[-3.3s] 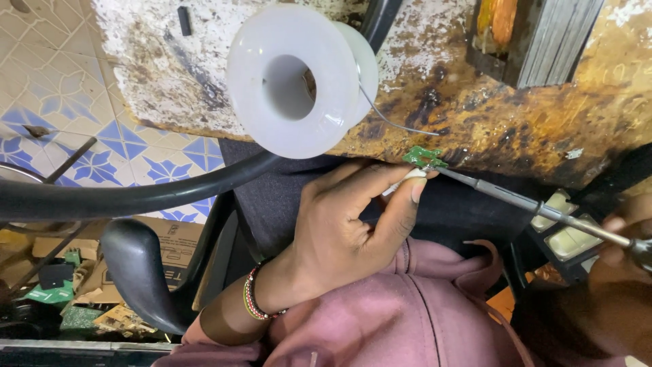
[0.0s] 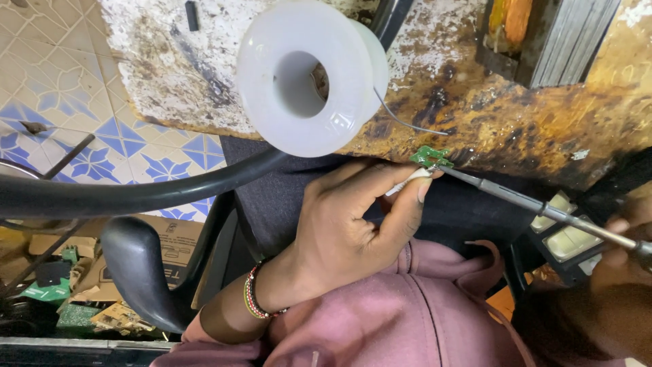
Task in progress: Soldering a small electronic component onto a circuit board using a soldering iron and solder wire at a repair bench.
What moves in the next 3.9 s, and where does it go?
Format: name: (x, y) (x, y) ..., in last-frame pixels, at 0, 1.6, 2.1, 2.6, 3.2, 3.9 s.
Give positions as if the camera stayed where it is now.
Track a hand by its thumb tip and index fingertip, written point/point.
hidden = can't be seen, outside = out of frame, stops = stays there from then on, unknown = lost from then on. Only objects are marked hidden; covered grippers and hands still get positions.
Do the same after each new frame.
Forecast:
small green circuit board with white tab: (431, 158) (432, 157) (435, 156) (481, 255) (479, 299) (470, 300)
soldering iron: (552, 212) (555, 211) (564, 218) outside (595, 221) (575, 231)
left hand: (418, 181)/(428, 175) (420, 179)/(432, 172) (422, 181)/(430, 174) (472, 274)/(482, 271) (492, 329)/(511, 305) (490, 331)/(514, 303)
right hand: (630, 218)/(618, 219) (627, 226)/(619, 227) (631, 241)/outside (574, 312)/(544, 278) (562, 345)/(519, 297) (504, 342)/(494, 287)

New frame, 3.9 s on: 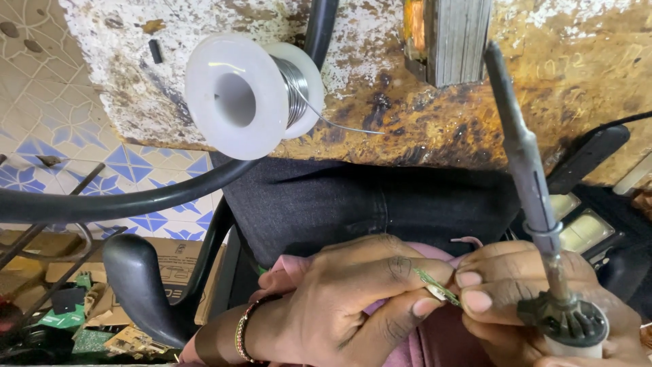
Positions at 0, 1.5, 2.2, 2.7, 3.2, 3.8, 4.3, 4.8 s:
small green circuit board with white tab: (438, 288) (355, 165) (327, 140) (358, 145) (357, 144) (373, 145) (387, 133) (381, 128)
left hand: (426, 304)/(459, 282) (361, 195)/(388, 187) (338, 164)/(361, 159) (362, 169)/(369, 192) (362, 173)/(378, 171) (384, 176)/(396, 167) (394, 166)/(406, 156) (389, 163)/(400, 151)

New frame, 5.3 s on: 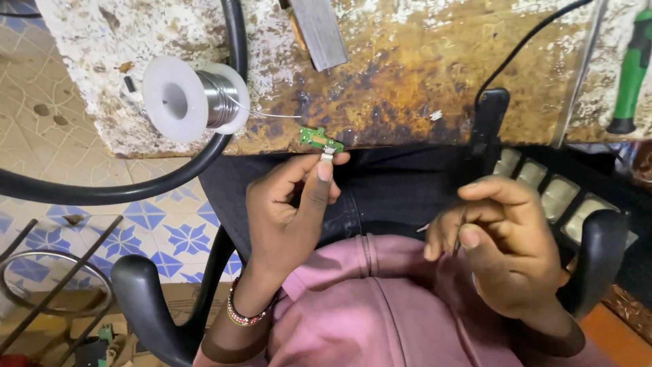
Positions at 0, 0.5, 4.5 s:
small green circuit board with white tab: (321, 141) (318, 145) (341, 256)
steel scalpel blade: (436, 226) hidden (353, 248)
left hand: (326, 165)/(338, 188) (324, 163)/(341, 174) (343, 263)/(356, 224)
right hand: (469, 229)/(469, 191) (388, 191)/(383, 174) (409, 278)/(365, 233)

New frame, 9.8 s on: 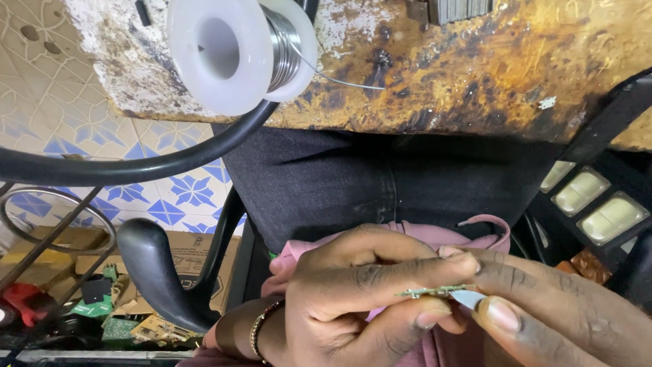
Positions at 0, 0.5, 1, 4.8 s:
small green circuit board with white tab: (436, 292) (437, 293) (440, 293) (399, 125)
steel scalpel blade: hidden hidden (482, 305) (491, 61)
left hand: (443, 307)/(457, 257) (442, 309)/(460, 259) (445, 313)/(464, 262) (398, 155)/(389, 153)

